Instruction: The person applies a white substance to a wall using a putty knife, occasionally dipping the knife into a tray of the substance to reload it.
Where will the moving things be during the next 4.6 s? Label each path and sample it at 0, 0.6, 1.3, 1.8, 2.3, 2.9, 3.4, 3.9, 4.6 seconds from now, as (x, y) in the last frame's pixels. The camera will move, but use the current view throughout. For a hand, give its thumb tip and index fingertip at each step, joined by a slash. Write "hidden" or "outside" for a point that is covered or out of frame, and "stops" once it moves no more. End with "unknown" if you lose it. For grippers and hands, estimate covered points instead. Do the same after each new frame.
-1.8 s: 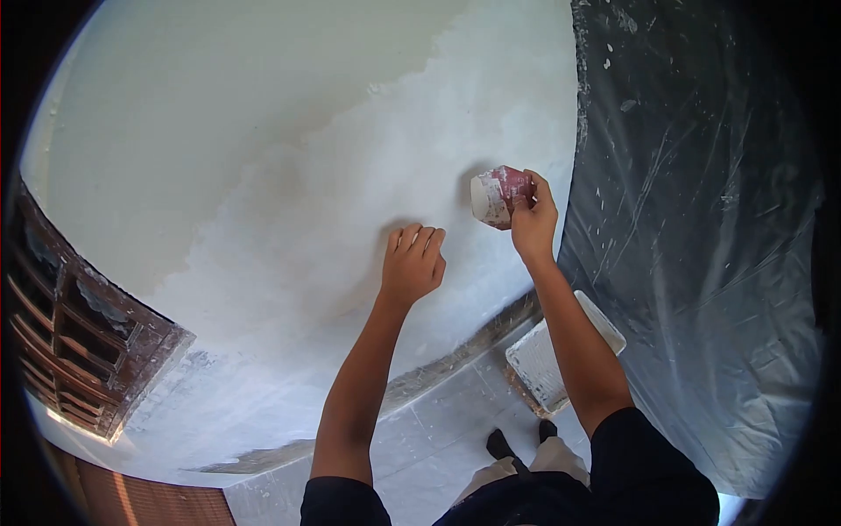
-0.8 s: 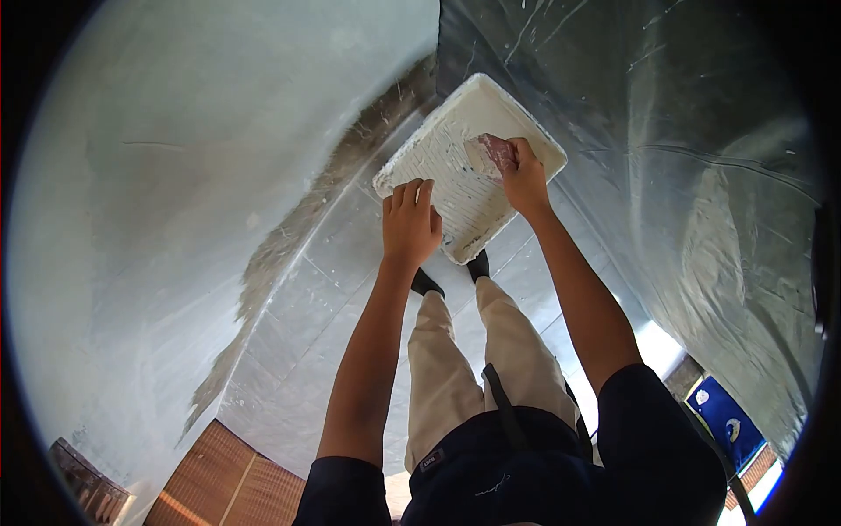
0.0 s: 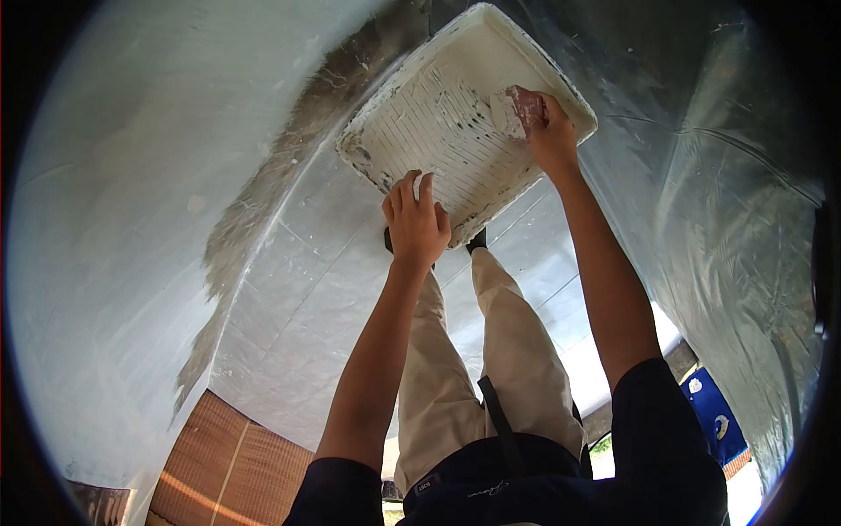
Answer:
red plastic putty knife: (518, 112) (522, 88) (510, 83) (509, 97) (500, 111) (484, 141) (354, 70) hidden hidden
left hand: (435, 208)/(429, 174) (458, 196)/(449, 161) (462, 198)/(454, 164) (463, 199)/(455, 164) (464, 197)/(454, 163) (455, 205)/(442, 170) (320, 193)/(262, 164) unknown
right hand: (534, 115)/(530, 94) (544, 83)/(531, 53) (528, 74)/(513, 49) (530, 89)/(517, 64) (518, 100)/(505, 76) (503, 125)/(494, 107) (388, 64)/(374, 41) unknown

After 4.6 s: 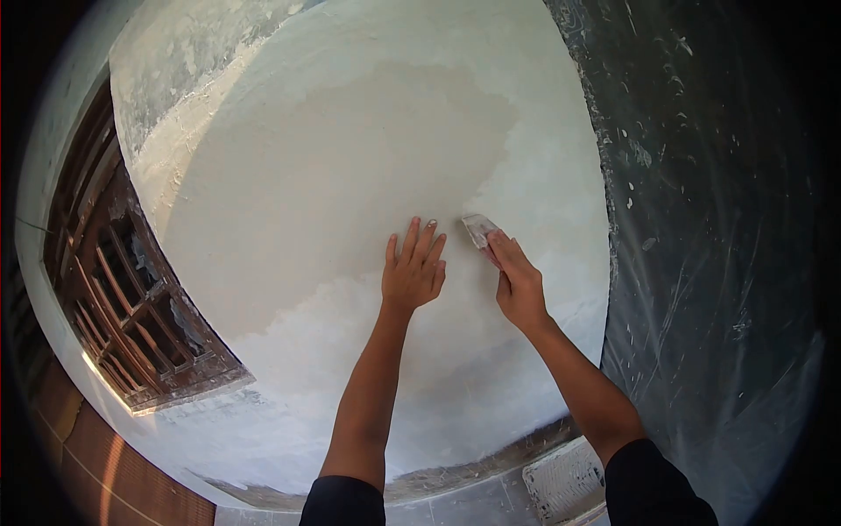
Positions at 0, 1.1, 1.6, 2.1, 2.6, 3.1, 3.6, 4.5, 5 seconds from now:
red plastic putty knife: (484, 237) (488, 183) (468, 212) (502, 178) (487, 190) (476, 190) (501, 181) (466, 212) (535, 173)
left hand: (436, 259)/(438, 231) (439, 273)/(451, 251) stops
right hand: (504, 265)/(491, 234) (512, 180)/(490, 140) (498, 206)/(475, 169) (526, 184)/(523, 143) (514, 191)/(502, 150) (505, 192)/(489, 150) (526, 185)/(519, 145) (496, 203)/(475, 169) (555, 181)/(562, 144)

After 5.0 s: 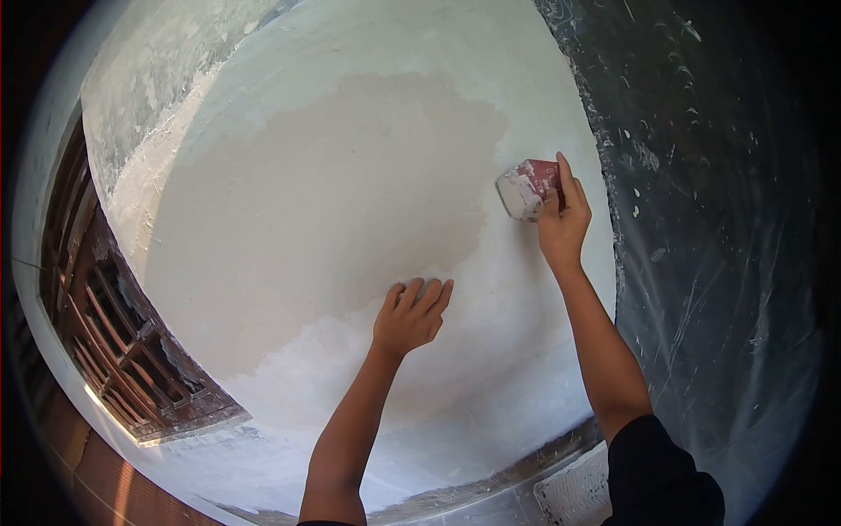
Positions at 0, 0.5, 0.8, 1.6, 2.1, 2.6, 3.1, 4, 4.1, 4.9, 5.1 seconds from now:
red plastic putty knife: (530, 188) (469, 221) (491, 193) (550, 302) (594, 399) (615, 452) (615, 458) (609, 457) (609, 460) (598, 473) (585, 451)
left hand: (430, 306)/(447, 283) (430, 308)/(448, 284) (431, 305)/(447, 283) (495, 356)/(505, 339) (549, 432)/(553, 417) (572, 485)/(575, 471) (568, 500)/(569, 485) (569, 503)/(570, 489) (568, 504)/(569, 490) (554, 503)/(555, 488) (543, 481)/(544, 465)
right hand: (553, 195)/(559, 153) (503, 221)/(490, 179) (516, 192)/(510, 150) (568, 297)/(565, 274) (608, 393)/(607, 382) (624, 449)/(622, 442) (621, 455)/(619, 447) (617, 453)/(614, 446) (618, 454)/(615, 448) (605, 468)/(602, 464) (596, 447)/(591, 441)

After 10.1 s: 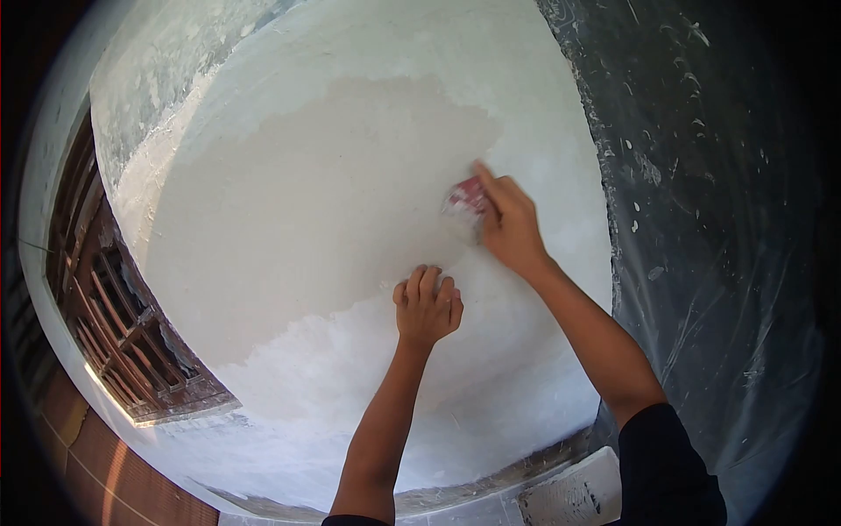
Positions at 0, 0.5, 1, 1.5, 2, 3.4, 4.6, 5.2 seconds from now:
red plastic putty knife: (467, 206) (499, 209) (496, 191) (533, 169) (467, 237) (538, 196) (581, 436) (596, 470)
left hand: (451, 290)/(449, 279) (452, 290)/(448, 276) (452, 289)/(448, 277) (451, 289)/(447, 277) (451, 290)/(447, 277) (456, 292)/(453, 279) (535, 468)/(541, 452) (550, 498)/(557, 482)
right hand: (497, 199)/(489, 158) (526, 212)/(532, 169) (522, 195)/(516, 153) (560, 178)/(577, 141) (498, 233)/(495, 190) (564, 197)/(571, 157) (593, 432)/(592, 421) (599, 471)/(598, 463)

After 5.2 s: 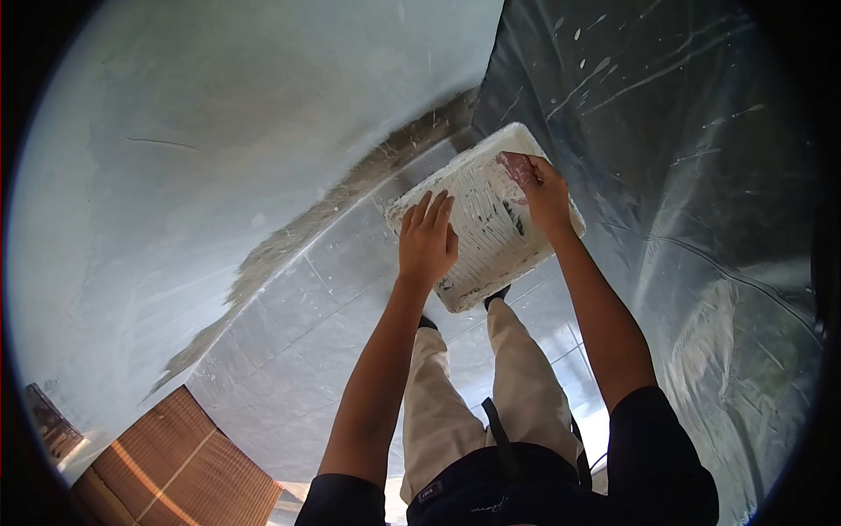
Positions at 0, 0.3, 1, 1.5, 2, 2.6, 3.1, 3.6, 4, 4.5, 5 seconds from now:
red plastic putty knife: (515, 172) (520, 181) (515, 173) (513, 173) (510, 182) (494, 194) (500, 158) (498, 192) (480, 155) outside hidden
left hand: (444, 227)/(450, 197) (450, 236)/(452, 208) (430, 254)/(405, 225) (430, 251)/(393, 233) (428, 253)/(393, 235) unknown
right hand: (521, 174)/(517, 159) (531, 179)/(527, 166) (529, 171)/(522, 158) (527, 167)/(521, 154) (523, 172)/(521, 161) (510, 184)/(508, 173) (513, 152)/(513, 139) (512, 179)/(510, 170) (503, 143)/(491, 134) outside unknown

